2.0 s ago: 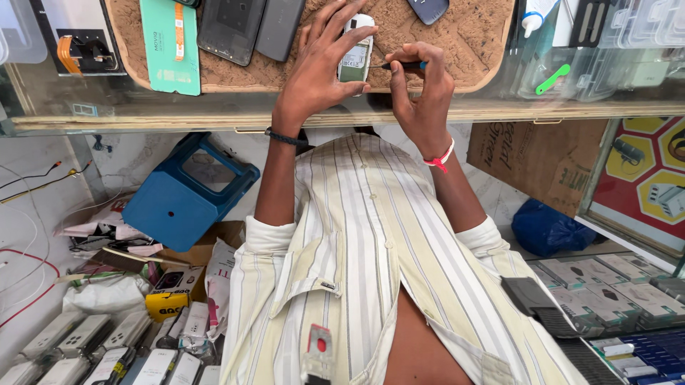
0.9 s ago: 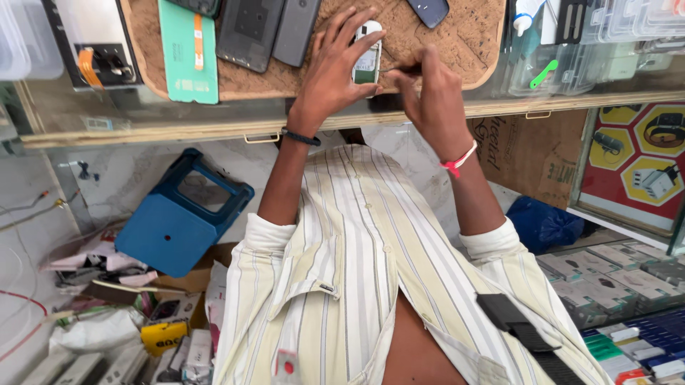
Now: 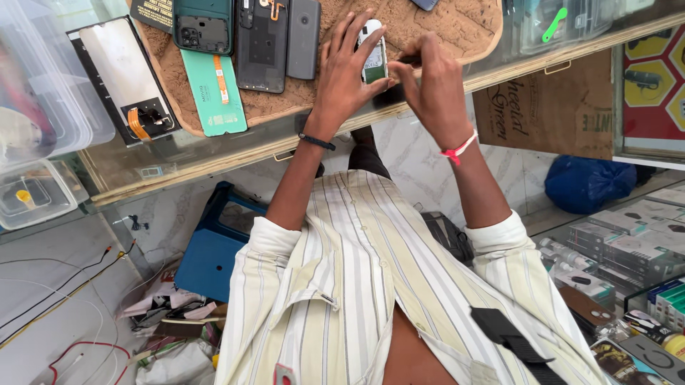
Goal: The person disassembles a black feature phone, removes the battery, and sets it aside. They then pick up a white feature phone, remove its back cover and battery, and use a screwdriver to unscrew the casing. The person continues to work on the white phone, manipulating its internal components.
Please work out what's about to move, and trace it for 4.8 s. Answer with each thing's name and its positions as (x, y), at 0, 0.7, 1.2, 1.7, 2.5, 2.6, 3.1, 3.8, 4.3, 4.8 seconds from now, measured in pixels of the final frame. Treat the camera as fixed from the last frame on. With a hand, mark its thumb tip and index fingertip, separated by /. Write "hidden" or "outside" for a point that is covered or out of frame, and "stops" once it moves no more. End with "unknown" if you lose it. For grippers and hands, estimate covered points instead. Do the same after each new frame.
white feature phone: (374, 52) (371, 52) (373, 52) (371, 52) (373, 57) (372, 57) (379, 60) (390, 64) (366, 52) (358, 55)
small black and blue screwdriver: (410, 62) (404, 59) (409, 56) (403, 56) (406, 56) (403, 57) (461, 35) (458, 40) (396, 45) (374, 58)
left hand: (390, 87)/(383, 30) (393, 86)/(382, 29) (392, 83)/(382, 26) (389, 84)/(377, 31) (381, 67)/(379, 60) (382, 66)/(378, 59) (390, 36)/(391, 32) outside (372, 86)/(351, 27) (379, 92)/(353, 35)
right hand: (392, 62)/(413, 53) (395, 61)/(405, 54) (392, 63)/(411, 46) (393, 60)/(402, 47) (400, 59)/(410, 45) (399, 64)/(407, 50) (443, 37)/(460, 27) (442, 43)/(460, 29) (382, 49)/(398, 28) (358, 64)/(365, 52)

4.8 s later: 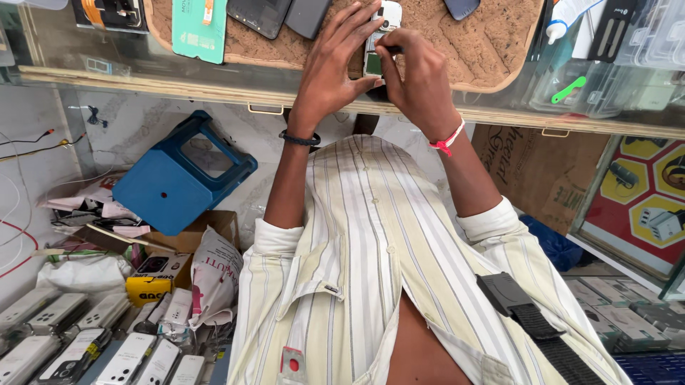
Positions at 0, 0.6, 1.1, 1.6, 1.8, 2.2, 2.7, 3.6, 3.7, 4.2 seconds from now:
white feature phone: (379, 41) (401, 23) (395, 38) (395, 38) (394, 39) (394, 37) (393, 38) (395, 38) (393, 39) (390, 31)
left hand: (389, 89)/(382, 18) (378, 78)/(381, 6) (399, 83)/outside (406, 80)/outside (404, 82)/outside (402, 81)/outside (404, 83)/outside (406, 82)/outside (401, 82)/outside (399, 78)/(388, 8)
right hand: (376, 50)/(387, 40) (371, 60)/(370, 43) (390, 47)/(404, 42) (386, 52)/(400, 50) (388, 64)/(399, 59) (397, 65)/(397, 57) (391, 61)/(396, 56) (391, 59)/(393, 49) (385, 67)/(397, 47) (388, 54)/(402, 41)

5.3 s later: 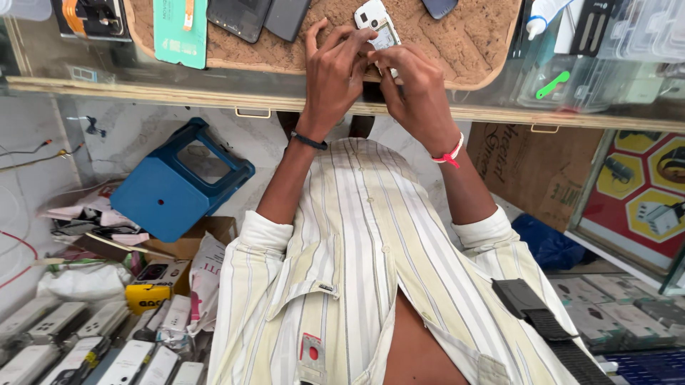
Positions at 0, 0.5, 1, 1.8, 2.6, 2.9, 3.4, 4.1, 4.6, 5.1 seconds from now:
white feature phone: (381, 36) (387, 55) (387, 55) (385, 51) (386, 39) stops
small black and blue screwdriver: hidden (466, 79) (475, 83) (433, 72) (424, 63) (429, 62) (427, 62) (424, 62) hidden hidden
left hand: (364, 54)/(373, 32) (416, 11)/(406, 0) (424, 21)/outside (393, 85)/(409, 55) (408, 71)/(406, 61) stops
right hand: (385, 71)/(380, 58) (444, 76)/(471, 67) (455, 76)/(484, 64) (422, 68)/(433, 64) (422, 66)/(430, 58) (414, 66)/(440, 61) (417, 59)/(439, 60) (422, 67)/(432, 56) (421, 61)/(437, 48) (420, 67)/(435, 58)

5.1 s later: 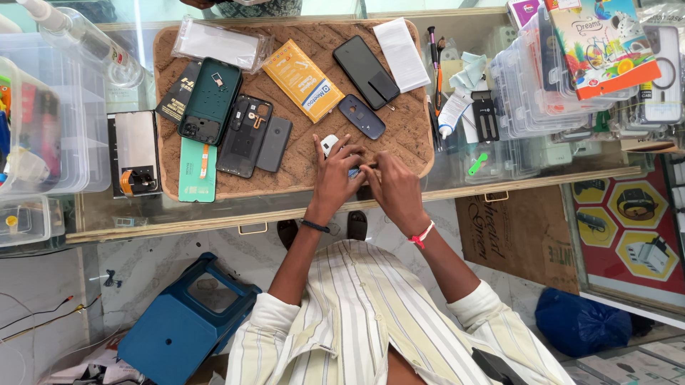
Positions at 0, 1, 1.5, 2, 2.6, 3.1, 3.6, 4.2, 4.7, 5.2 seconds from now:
small black and blue screwdriver: hidden (397, 160) (416, 163) (410, 175) (376, 171) (378, 164) (367, 164) (366, 160) hidden hidden
left hand: (367, 172)/(363, 168) (363, 169)/(363, 164) (350, 162)/(358, 158) (360, 128)/(366, 129) (347, 172)/(345, 151) (353, 175)/(339, 153) (352, 174)/(341, 150) (354, 166)/(349, 145) (355, 165)/(350, 146) (358, 169)/(359, 156)
right hand: (367, 170)/(376, 163) (385, 158)/(392, 153) (406, 159)/(418, 158) (402, 172)/(411, 169) (366, 171)/(376, 164) (373, 160)/(380, 157) (363, 167)/(365, 158) (357, 160)/(369, 159) (359, 162)/(369, 157) (358, 171)/(355, 167)

